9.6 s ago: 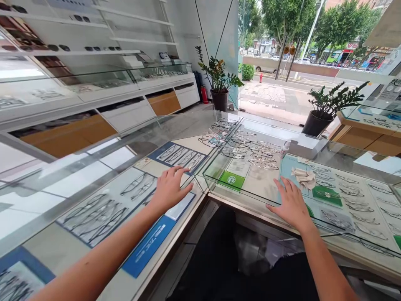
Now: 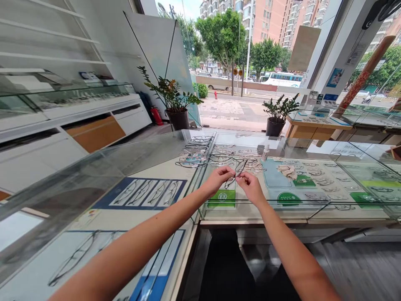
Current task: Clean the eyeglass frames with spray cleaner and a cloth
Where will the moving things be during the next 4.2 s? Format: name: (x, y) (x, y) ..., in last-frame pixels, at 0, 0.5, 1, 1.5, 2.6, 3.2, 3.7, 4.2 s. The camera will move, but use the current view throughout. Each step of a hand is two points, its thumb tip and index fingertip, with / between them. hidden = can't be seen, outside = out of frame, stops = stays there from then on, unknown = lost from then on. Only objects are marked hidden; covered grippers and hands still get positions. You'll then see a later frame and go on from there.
left hand: (236, 172)/(232, 175) (238, 182)/(238, 175) (236, 182)/(236, 175) (229, 168)/(226, 165) (236, 176)/(234, 171) (237, 181)/(236, 175) stops
right hand: (236, 177)/(238, 180) (241, 174)/(243, 179) (239, 174)/(241, 178) (246, 172)/(246, 179) (244, 175)/(250, 160) (238, 180)/(238, 169) (232, 183)/(232, 171) (231, 181)/(231, 174)

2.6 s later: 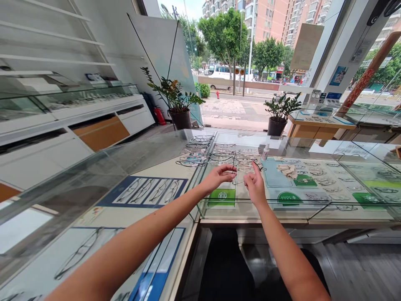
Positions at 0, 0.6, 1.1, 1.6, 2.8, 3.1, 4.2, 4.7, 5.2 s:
thin dark-framed eyeglasses: (239, 169) (239, 173) (240, 173) (240, 175) (303, 170) (302, 167) (307, 170) (232, 214) (220, 229)
small white spray bottle: (266, 151) (266, 151) (266, 151) (266, 151) (266, 151) (266, 151) (189, 208) (196, 212) (206, 217)
left hand: (236, 176)/(235, 170) (237, 181)/(237, 175) (236, 180)/(235, 172) (235, 179)/(235, 173) (248, 163)/(241, 165) (264, 155)/(257, 145) (184, 179)/(189, 207) (201, 191)/(205, 212) (218, 209)/(211, 216)
right hand: (244, 174)/(251, 160) (238, 180)/(238, 169) (232, 183)/(232, 171) (232, 181)/(231, 173) (296, 167)/(295, 162) (295, 167)/(293, 161) (298, 169)/(296, 165) (230, 222)/(219, 221) (217, 236)/(206, 239)

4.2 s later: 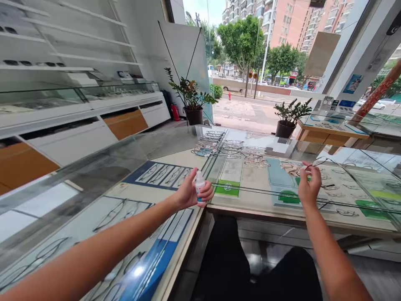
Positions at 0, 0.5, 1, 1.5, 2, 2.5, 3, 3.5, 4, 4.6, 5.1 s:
thin dark-framed eyeglasses: (310, 170) (236, 198) (225, 211) (231, 197) (289, 188) (309, 198) (339, 189) (314, 146) (301, 142) (280, 140) (276, 142)
small white spray bottle: (200, 189) (207, 191) (215, 197) (215, 201) (173, 164) (165, 165) (170, 165) stops
beige cleaning cloth: (291, 168) (291, 168) (291, 168) (291, 168) (291, 168) (291, 168) (291, 168) (291, 168) (292, 174) (267, 149) (272, 154)
left hand: (197, 165)/(199, 190) (211, 177)/(212, 196) (224, 195)/(217, 201) (225, 202)/(216, 205) (182, 167)/(176, 163) (174, 164)/(156, 164) (217, 186)/(198, 191) (287, 215)/(279, 195) (288, 177)/(288, 176) (269, 145)/(268, 148) (278, 150)/(274, 152)
right hand: (301, 169)/(299, 165) (234, 205)/(224, 204) (222, 215)/(212, 219) (230, 198)/(220, 198) (288, 193)/(278, 188) (311, 199)/(303, 193) (337, 191)/(328, 187) (313, 141)/(309, 143) (305, 142)/(303, 144) (282, 137)/(277, 139) (277, 143)/(273, 146)

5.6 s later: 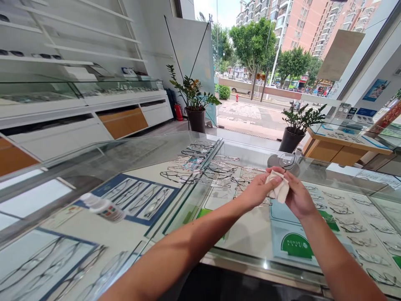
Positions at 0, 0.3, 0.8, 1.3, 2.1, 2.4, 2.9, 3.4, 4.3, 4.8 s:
thin dark-framed eyeglasses: (283, 167) (283, 167) (281, 169) (281, 174) (281, 172) (278, 171) (278, 170) (278, 170) (279, 171) (274, 174)
beige cleaning cloth: (279, 186) (279, 185) (275, 183) (278, 185) (276, 184) (272, 183) (270, 182) (271, 182) (273, 184) (268, 170)
left hand: (285, 176)/(279, 185) (282, 175)/(280, 186) (285, 181)/(281, 177) (284, 184)/(281, 187) (282, 186)/(280, 183) (280, 177)/(277, 179) (280, 181)/(277, 179) (281, 183)/(277, 178) (275, 172)/(274, 183) (268, 163)/(270, 170)
right hand: (284, 172)/(273, 168) (283, 173)/(278, 172) (281, 175)/(282, 176) (284, 172)/(284, 177) (283, 173)/(283, 177) (280, 175)/(277, 176) (279, 176)/(280, 177) (279, 176)/(278, 178) (280, 173)/(277, 176) (273, 178)/(271, 183)

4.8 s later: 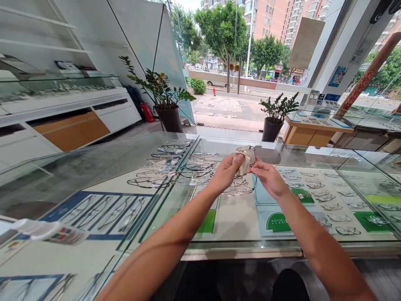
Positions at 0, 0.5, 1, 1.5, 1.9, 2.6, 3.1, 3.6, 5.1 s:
thin dark-framed eyeglasses: (251, 162) (248, 163) (245, 165) (244, 168) (256, 156) (251, 162) (257, 156) (253, 159) (250, 157)
beige cleaning cloth: (244, 160) (241, 163) (240, 166) (240, 164) (227, 153) (235, 157) (238, 162) (233, 160) (242, 166)
left hand: (244, 152)/(249, 160) (248, 158)/(245, 164) (251, 162)/(245, 166) (250, 160)/(245, 165) (232, 145)/(233, 149) (249, 166)/(240, 157) (247, 163)/(247, 164) (244, 160)/(239, 162) (249, 163)/(249, 164)
right hand: (251, 166)/(250, 172) (246, 171)/(245, 175) (244, 173)/(243, 174) (244, 172)/(244, 176) (260, 159)/(260, 165) (250, 163)/(252, 169) (265, 152)/(263, 156) (258, 157)/(258, 161) (250, 161)/(249, 163)

